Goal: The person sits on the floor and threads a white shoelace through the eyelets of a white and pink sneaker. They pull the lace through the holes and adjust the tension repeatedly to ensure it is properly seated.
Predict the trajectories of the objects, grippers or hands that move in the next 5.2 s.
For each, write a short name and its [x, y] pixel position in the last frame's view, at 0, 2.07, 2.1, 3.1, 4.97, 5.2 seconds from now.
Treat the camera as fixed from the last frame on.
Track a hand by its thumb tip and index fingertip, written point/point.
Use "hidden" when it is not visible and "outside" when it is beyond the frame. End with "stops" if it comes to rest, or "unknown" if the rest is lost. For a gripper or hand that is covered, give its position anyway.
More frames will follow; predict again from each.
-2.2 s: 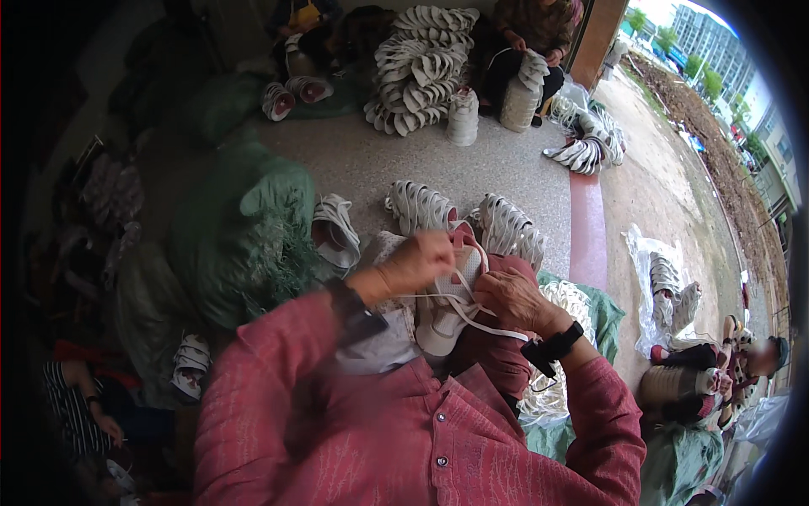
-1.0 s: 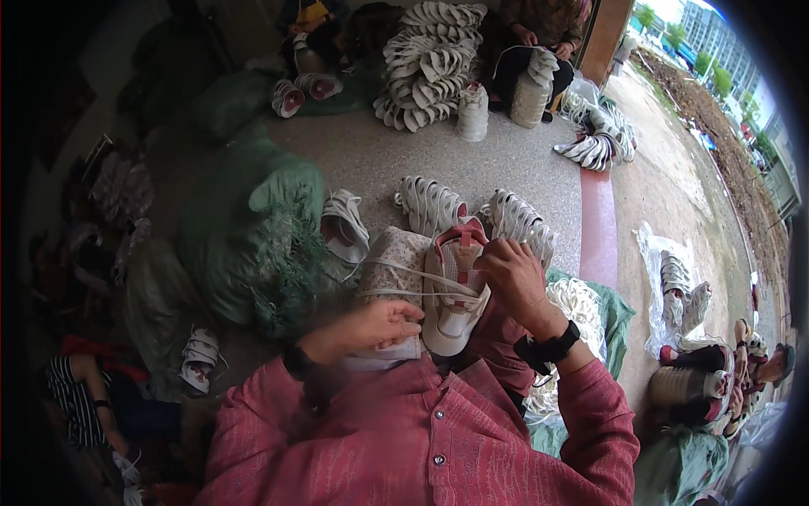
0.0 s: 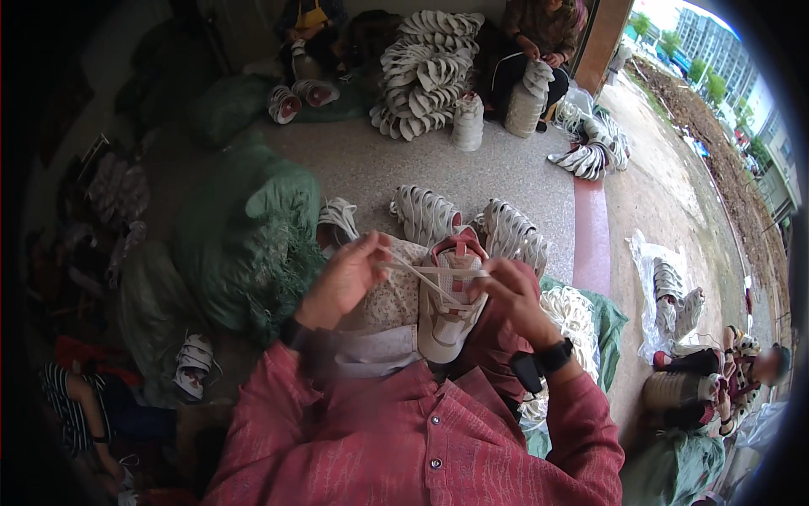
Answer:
white shoelace: [427, 276] [451, 302] [453, 301] [430, 292] [445, 306] [431, 311]
left hand: [369, 233]/[382, 239] [431, 291]/[428, 290] [436, 291]/[434, 290] [421, 300]/[421, 296] [434, 297]/[432, 288] [430, 305]/[446, 281]
right hand: [485, 280]/[482, 275] [391, 429]/[361, 423] [393, 431]/[362, 426] [446, 299]/[450, 286] [464, 296]/[465, 286] [456, 299]/[455, 288]

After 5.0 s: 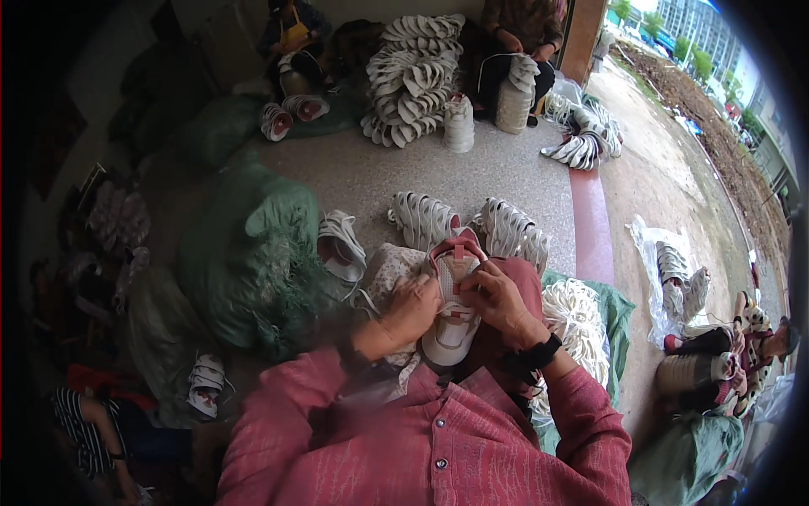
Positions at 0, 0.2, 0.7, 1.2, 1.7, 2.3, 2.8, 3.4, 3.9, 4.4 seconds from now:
white shoelace: [447, 309] [433, 314] [434, 324] [473, 298] [472, 297] [487, 296] [492, 297] [491, 295] [497, 297] [507, 295]
left hand: [436, 300]/[433, 292] [433, 309]/[446, 283] [432, 313]/[427, 296] [442, 321]/[435, 300] [439, 312]/[440, 304] [434, 320]/[439, 304] [440, 309]/[435, 298] [442, 316]/[435, 312] [451, 291]/[458, 258] [483, 335]/[492, 324]
right hand: [466, 297]/[466, 287] [457, 300]/[456, 290] [451, 306]/[446, 297] [559, 235]/[560, 238] [557, 231]/[553, 236] [665, 231]/[664, 229] [648, 242]/[643, 231] [647, 247]/[642, 242] [677, 254]/[682, 252] [694, 233]/[689, 221]

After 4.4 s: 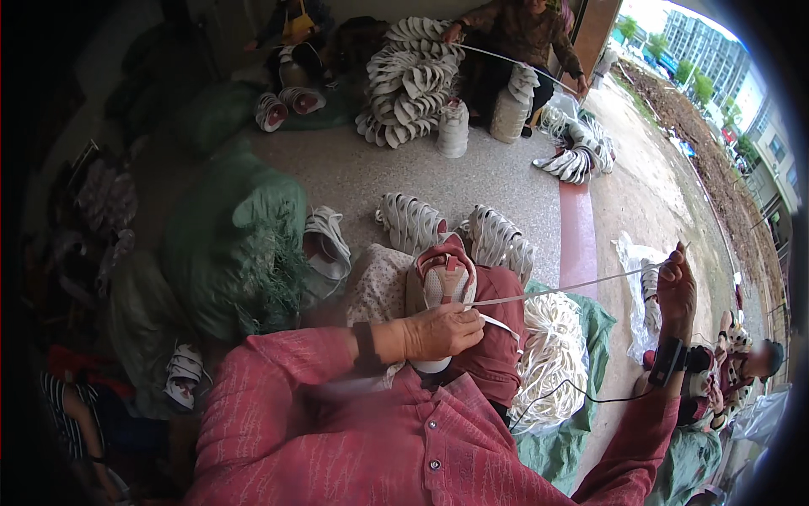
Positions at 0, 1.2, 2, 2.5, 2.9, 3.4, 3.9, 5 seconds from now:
white shoelace: [493, 304] [492, 325] [444, 305] [441, 301] [442, 303] [463, 312] stops
left hand: [467, 342]/[476, 331] [477, 316]/[471, 317] [358, 289]/[356, 279] [432, 284]/[437, 259] [441, 285]/[441, 262] [457, 299]/[459, 291] [453, 307]/[455, 302] [454, 307]/[455, 300]
right hand: [682, 256]/[678, 243] [713, 328]/[709, 334] [559, 269]/[553, 270] [453, 283]/[449, 270] [446, 280]/[445, 271] [479, 310]/[478, 309] stops

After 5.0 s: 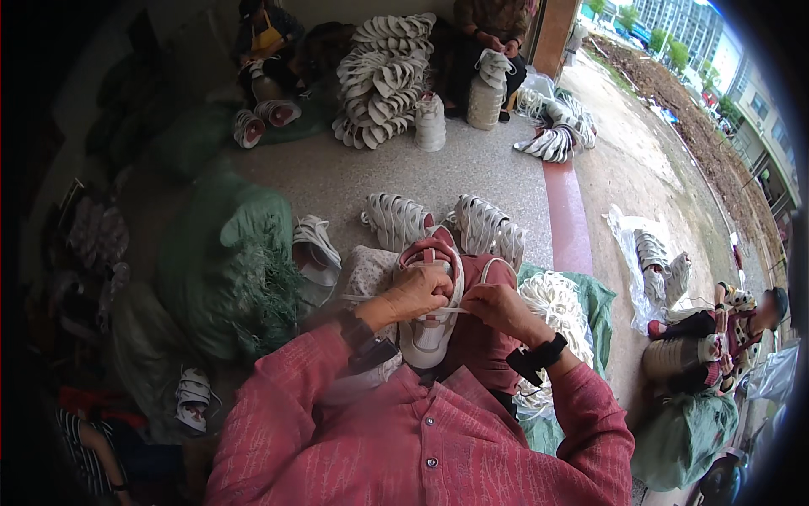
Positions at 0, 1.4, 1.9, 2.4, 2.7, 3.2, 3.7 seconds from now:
white shoelace: [450, 309] [442, 303] [444, 307] [375, 273] [385, 277] [432, 293] [430, 301]
left hand: [444, 299]/[444, 293] [428, 279]/[430, 273] [447, 295]/[444, 288] [208, 195]/[204, 200] [290, 244]/[289, 231] [430, 295]/[434, 280] [437, 288]/[435, 270]
right hand: [470, 305]/[467, 304] [461, 300]/[457, 293] [462, 298]/[459, 291] [454, 297]/[449, 291] [457, 299]/[452, 287] [450, 321]/[447, 316] [465, 307]/[445, 296]

